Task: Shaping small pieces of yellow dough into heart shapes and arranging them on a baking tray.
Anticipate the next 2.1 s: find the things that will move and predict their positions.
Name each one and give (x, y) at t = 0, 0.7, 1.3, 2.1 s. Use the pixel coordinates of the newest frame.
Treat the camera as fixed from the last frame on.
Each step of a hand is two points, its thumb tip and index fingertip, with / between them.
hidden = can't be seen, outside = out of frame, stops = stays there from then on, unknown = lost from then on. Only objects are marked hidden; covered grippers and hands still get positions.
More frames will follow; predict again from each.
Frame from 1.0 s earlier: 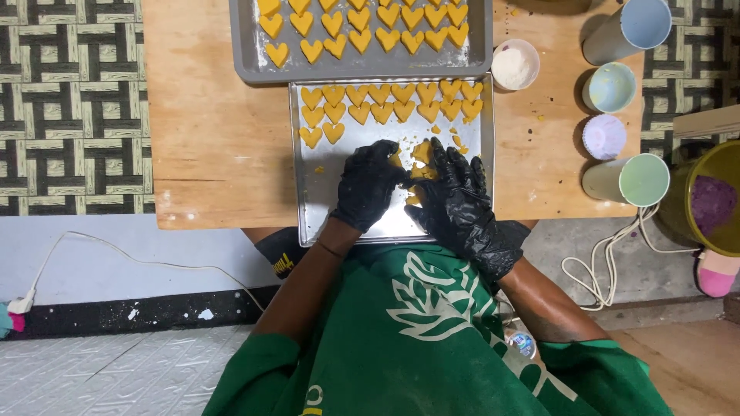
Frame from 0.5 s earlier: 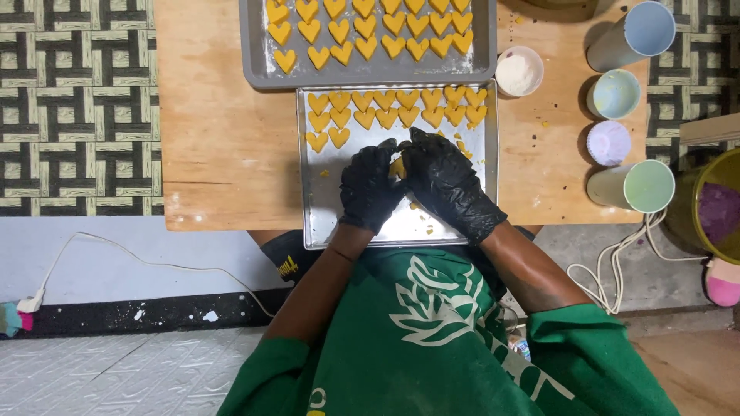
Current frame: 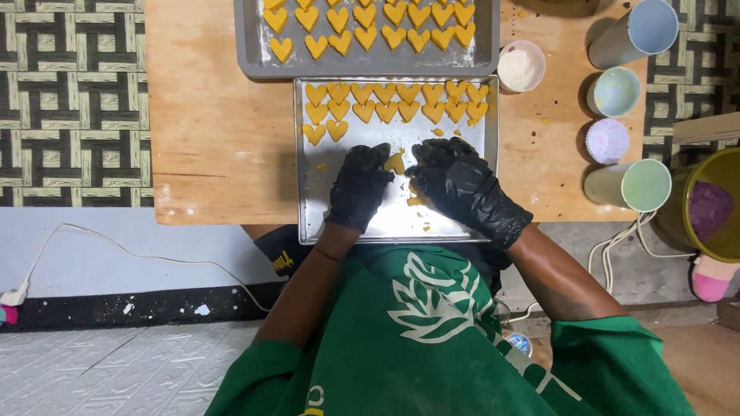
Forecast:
right hand: (413, 184)/(406, 166) (434, 157)/(416, 154) (408, 176)/(421, 130) (407, 180)/(417, 147)

